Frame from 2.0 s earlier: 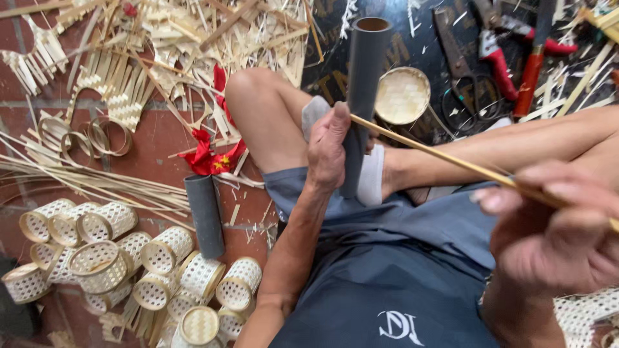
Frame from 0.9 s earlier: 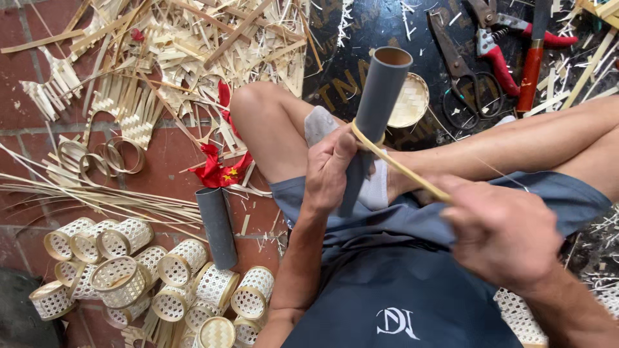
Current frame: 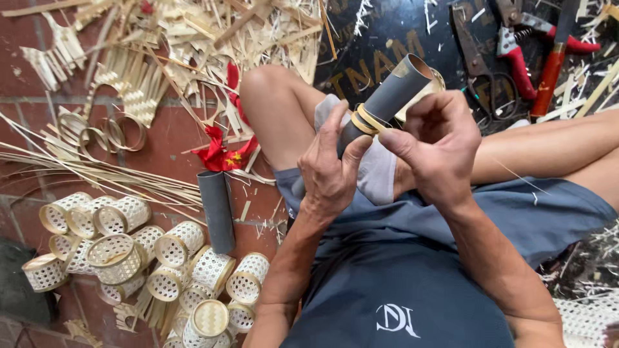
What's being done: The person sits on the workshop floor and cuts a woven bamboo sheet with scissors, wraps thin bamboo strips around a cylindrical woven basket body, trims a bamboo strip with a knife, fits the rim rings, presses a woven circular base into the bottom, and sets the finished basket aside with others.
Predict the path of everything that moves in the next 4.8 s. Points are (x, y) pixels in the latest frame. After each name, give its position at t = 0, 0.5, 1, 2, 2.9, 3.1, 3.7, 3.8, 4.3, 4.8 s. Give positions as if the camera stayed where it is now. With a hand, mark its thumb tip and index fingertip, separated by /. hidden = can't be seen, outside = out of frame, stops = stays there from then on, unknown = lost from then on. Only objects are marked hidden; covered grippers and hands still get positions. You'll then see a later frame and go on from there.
long gray plastic pipe: (377, 108) (354, 150) (219, 151) hidden (248, 157) stops
yellow bamboo rim strip: (368, 122) (351, 150) (271, 121) (309, 159) (337, 145) (332, 142) (329, 147) stops
dark metal pliers: hidden hidden hidden hidden (566, 203) (413, 181) (403, 193) (397, 197) (407, 191) (402, 201)
left hand: (368, 137)/(348, 108) (340, 150)/(362, 149) (222, 137)/(229, 146) (263, 158)/(272, 176) (355, 179)/(362, 171) (378, 169)/(382, 157) (372, 178)/(370, 177) (366, 182)/(363, 182) (372, 180)/(371, 178) (373, 185)/(369, 186)
right hand: (378, 130)/(405, 102) (349, 143)/(365, 102) (342, 102)/(334, 99) unknown

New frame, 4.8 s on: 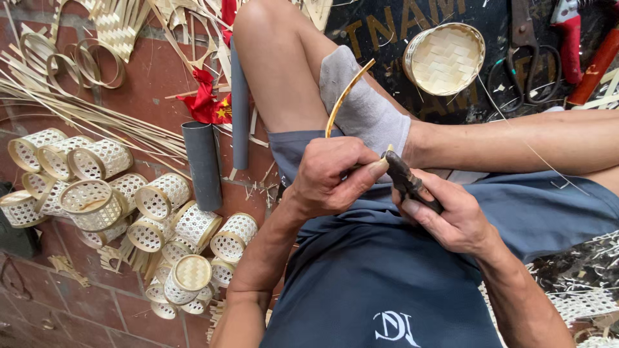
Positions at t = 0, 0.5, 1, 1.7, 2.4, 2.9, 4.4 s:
yellow bamboo rim strip: (334, 114) (343, 150) (331, 108) (336, 115) (340, 117) (346, 114) (444, 177)
dark metal pliers: (409, 184) (432, 186) (451, 147) (417, 174) (416, 178) (420, 178) hidden
left hand: (383, 164)/(377, 164) (335, 71)/(346, 57) (377, 141)/(386, 127) (384, 155)/(382, 152) (387, 168)/(389, 159) (390, 172)/(396, 161) (322, 121)/(348, 121)
right hand: (408, 207)/(396, 172) (445, 191)/(435, 168) (445, 176)/(468, 133) (410, 201)/(400, 184) (417, 204)/(400, 179) (430, 210)/(400, 183) (539, 227)/(527, 204)

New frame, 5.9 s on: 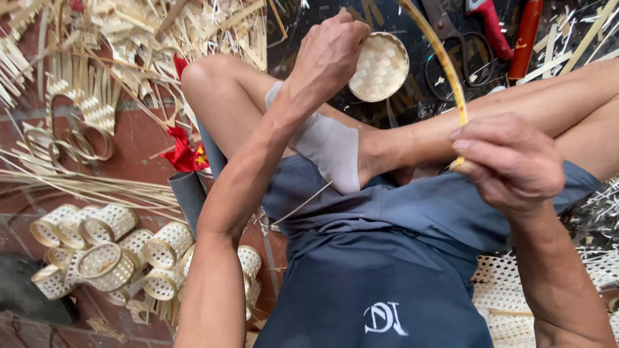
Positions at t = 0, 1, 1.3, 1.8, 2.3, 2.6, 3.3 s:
yellow bamboo rim strip: (447, 66) (383, 31) (380, 29) (380, 33) (383, 33) (383, 34) (395, 53)
left hand: (359, 39)/(361, 36) (357, 107)/(364, 96) (366, 100)/(365, 91) (364, 99)/(361, 96) (370, 100)/(360, 100) (369, 104)/(361, 99) (362, 106)/(358, 107)
right hand: (449, 155)/(461, 142) (399, 108)/(399, 101) (396, 109)/(391, 96) (387, 98)/(387, 92) (386, 104)/(388, 92) (375, 95)/(377, 88) (390, 108)/(383, 100)

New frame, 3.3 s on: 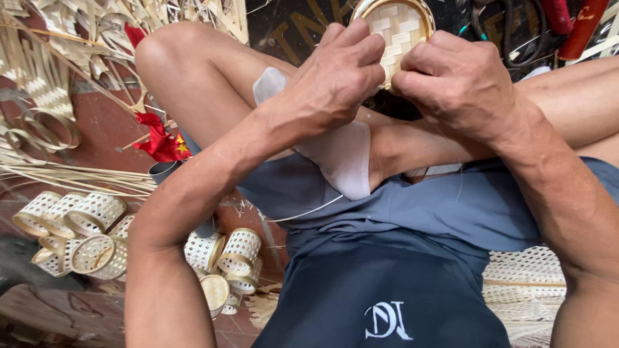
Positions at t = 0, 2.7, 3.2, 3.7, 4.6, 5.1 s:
small woven bamboo basket: (394, 34) (375, 64) (376, 69) (372, 61) (390, 42) (391, 51)
left hand: (373, 84)/(367, 85) (351, 85)/(357, 78) (350, 86)/(358, 78) (361, 70)/(359, 68) (371, 74)/(371, 69) (373, 79)/(376, 75)
right hand: (409, 88)/(401, 80) (391, 73)/(405, 76) (392, 73)/(406, 77) (384, 62)/(395, 65) (391, 63)/(404, 45) (414, 59)/(420, 48)

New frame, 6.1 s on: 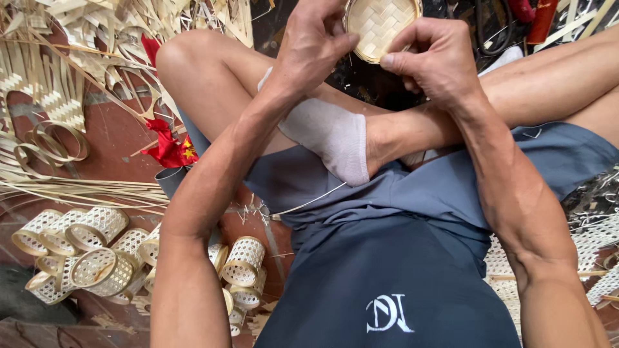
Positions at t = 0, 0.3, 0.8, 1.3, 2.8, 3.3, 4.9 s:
small woven bamboo basket: (382, 25) (388, 25) (391, 17) (384, 26) (410, 73) (414, 76) (406, 40)
red-handled knife: (543, 21) (543, 21) (543, 21) (543, 21) hidden (525, 95) outside
left hand: (354, 36)/(352, 13) (360, 22)/outside (383, 34)/outside (391, 21)/outside (396, 60)/(403, 40) (402, 56)/(405, 48) (376, 18)/(384, 4)
right hand: (389, 54)/(395, 44) (418, 16)/(426, 14) (434, 28)/(438, 30) outside unknown

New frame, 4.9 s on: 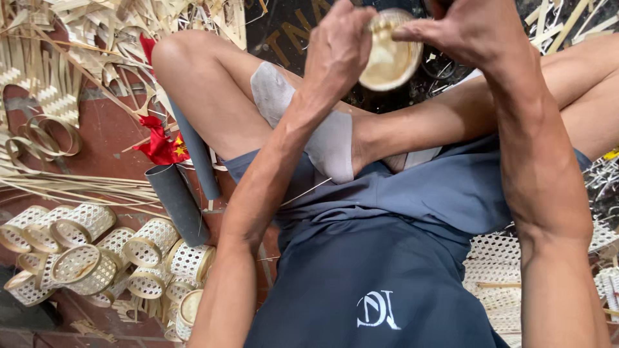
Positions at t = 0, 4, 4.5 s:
small woven bamboo basket: (390, 50) (368, 31) (372, 39)
red-handled knife: (437, 8) (471, 31) outside
left hand: (363, 30)/(369, 18) (346, 2)/(336, 14) (345, 18)/(335, 30)
right hand: (410, 3)/(409, 11) (327, 104)/(334, 103) (404, 43)/(407, 42)

